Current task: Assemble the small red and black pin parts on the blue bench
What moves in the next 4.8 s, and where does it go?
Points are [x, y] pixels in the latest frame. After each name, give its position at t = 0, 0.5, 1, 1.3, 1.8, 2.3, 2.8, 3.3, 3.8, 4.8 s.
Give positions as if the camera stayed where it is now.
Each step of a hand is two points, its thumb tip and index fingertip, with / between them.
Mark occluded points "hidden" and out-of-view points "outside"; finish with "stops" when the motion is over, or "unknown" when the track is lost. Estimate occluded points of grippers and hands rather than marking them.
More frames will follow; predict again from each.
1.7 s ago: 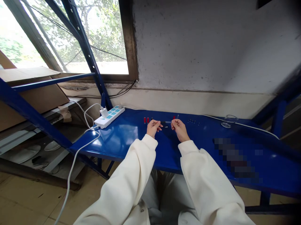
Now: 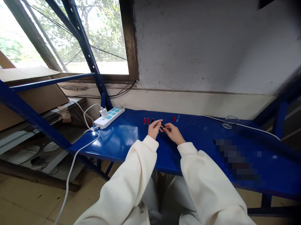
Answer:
black pin cap: [163, 126] [165, 123] [157, 121] stops
red pin cap: [174, 119] [174, 119] [174, 119] [174, 119] [174, 119] [175, 118] [169, 125] [164, 123] stops
clear plastic sleeve: [178, 117] [178, 117] [178, 117] [178, 117] [178, 117] [177, 117] [174, 119] [170, 123] [169, 125] hidden
left hand: [162, 122]/[163, 120] [147, 119]/[150, 121] [149, 121]/[150, 121] [150, 121]/[151, 122] [159, 123]/[161, 125] [166, 128]/[167, 130] [166, 128]/[170, 123] [162, 125]/[163, 123] [163, 124]/[163, 123] [155, 120]/[157, 122]
right hand: [164, 128]/[164, 127] [163, 127]/[164, 127] [157, 125]/[158, 126] [157, 126]/[158, 125] [179, 122]/[183, 121] [173, 120]/[175, 120] [170, 125]/[169, 127] [168, 125]/[168, 126] [169, 127]/[167, 127] [164, 124]/[165, 125]

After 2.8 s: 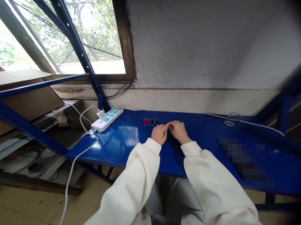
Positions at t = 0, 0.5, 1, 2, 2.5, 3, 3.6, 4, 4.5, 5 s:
red pin cap: [169, 126] [164, 124] [166, 125] [166, 123] [162, 123] [162, 123] [162, 123] [163, 123] [165, 124] [166, 124]
clear plastic sleeve: [175, 120] [170, 124] [170, 126] hidden hidden hidden hidden hidden hidden [171, 125]
left hand: [167, 129]/[170, 123] [163, 125]/[163, 123] [163, 125]/[163, 123] [155, 121]/[157, 123] [156, 122]/[158, 124] [158, 123]/[160, 127] [158, 124]/[160, 121] [164, 125]/[164, 115] [163, 124]/[165, 122] [165, 122]/[166, 122]
right hand: [170, 125]/[169, 127] [168, 126]/[168, 126] [169, 127]/[168, 127] [164, 124]/[165, 125] [161, 127]/[163, 126] [169, 126]/[169, 125] [170, 127]/[168, 127] [170, 127]/[168, 127] [169, 126]/[167, 127] [171, 121]/[170, 129]

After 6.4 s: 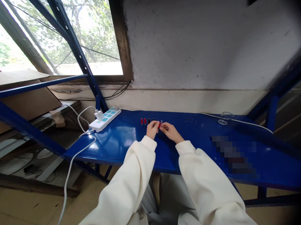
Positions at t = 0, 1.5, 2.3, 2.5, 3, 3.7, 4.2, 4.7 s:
black pin cap: [153, 121] [153, 121] [153, 121] [154, 121] [156, 123] [159, 124] stops
red pin cap: [159, 125] [174, 118] stops
clear plastic sleeve: [161, 122] hidden [177, 118] stops
left hand: [159, 121]/[159, 125] [163, 130]/[165, 129] [161, 130]/[162, 126] [158, 126]/[155, 118] [156, 124]/[156, 120] [162, 122]/[161, 122] stops
right hand: [161, 128]/[161, 128] [173, 121]/[175, 121] [175, 122]/[175, 122] [175, 122]/[175, 122] [176, 122]/[175, 122] [167, 122]/[168, 130] [167, 124]/[166, 127] [166, 124]/[165, 126]

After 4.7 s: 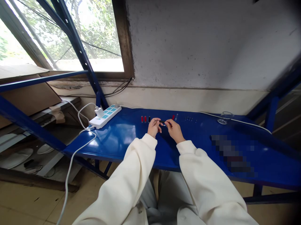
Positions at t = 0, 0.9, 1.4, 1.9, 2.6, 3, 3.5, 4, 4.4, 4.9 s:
black pin cap: [160, 122] [158, 121] [160, 122] [162, 125] [174, 121] stops
clear plastic sleeve: [164, 123] [165, 120] [167, 124] [171, 122] [177, 120] [177, 119] stops
left hand: [160, 120]/[160, 121] [157, 118]/[157, 119] [161, 120]/[161, 121] [160, 120]/[160, 120] [162, 126]/[162, 124] [163, 127]/[165, 126] [162, 127]/[164, 126] [158, 125]/[159, 122] [153, 122]/[149, 113] [152, 120]/[153, 119]
right hand: [167, 123]/[165, 124] [168, 122]/[167, 120] [163, 124]/[163, 125] [161, 128]/[162, 129] [174, 122]/[174, 122] [173, 122]/[174, 122] [173, 122]/[176, 124] [175, 121]/[177, 122] stops

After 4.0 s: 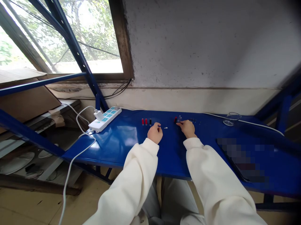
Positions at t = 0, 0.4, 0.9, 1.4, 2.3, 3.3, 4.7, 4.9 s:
black pin cap: [150, 122] [152, 122] [153, 123] [162, 124] [163, 125] [161, 125] [177, 124] [176, 124]
clear plastic sleeve: hidden hidden hidden [167, 125] [168, 126] [168, 120] [180, 124] [179, 123]
left hand: [159, 128]/[161, 125] [155, 125]/[150, 115] [153, 123]/[155, 121] [161, 124]/[162, 123] [163, 124]/[163, 122] [164, 124]/[162, 123] [164, 125]/[165, 126] [164, 125]/[165, 126]
right hand: [177, 123]/[180, 123] [177, 123]/[180, 123] [177, 123]/[180, 123] [179, 120]/[178, 124] [170, 125]/[168, 127] [172, 123]/[171, 122] [176, 125]/[178, 127] [175, 125]/[177, 127]

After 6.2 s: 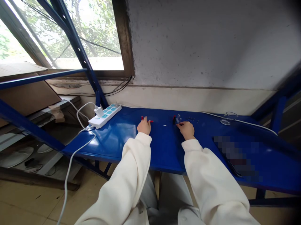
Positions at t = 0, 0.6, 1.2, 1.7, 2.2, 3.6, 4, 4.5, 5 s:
red pin cap: [142, 117] [142, 117] [142, 117] [142, 117] [142, 117] [142, 117] [144, 119] [160, 121] [158, 119]
red pin cap: [150, 121] [156, 121] [162, 122] [154, 118] [169, 124] [177, 126] stops
clear plastic sleeve: hidden hidden [164, 124] [164, 122] [180, 125] [181, 122] stops
left hand: [150, 121]/[147, 117] [158, 122]/[158, 121] [161, 119]/[160, 120] [153, 116]/[153, 118] [172, 124]/[172, 125] [148, 119]/[137, 113] [148, 119]/[141, 115] [161, 121]/[161, 121] [160, 120]/[161, 119]
right hand: [177, 124]/[179, 125] [170, 122]/[172, 129] [165, 124]/[165, 128] [166, 125]/[167, 125] [178, 125]/[179, 126] [175, 126]/[179, 131] [170, 127]/[176, 134] [167, 124]/[166, 130] [164, 126]/[164, 128]

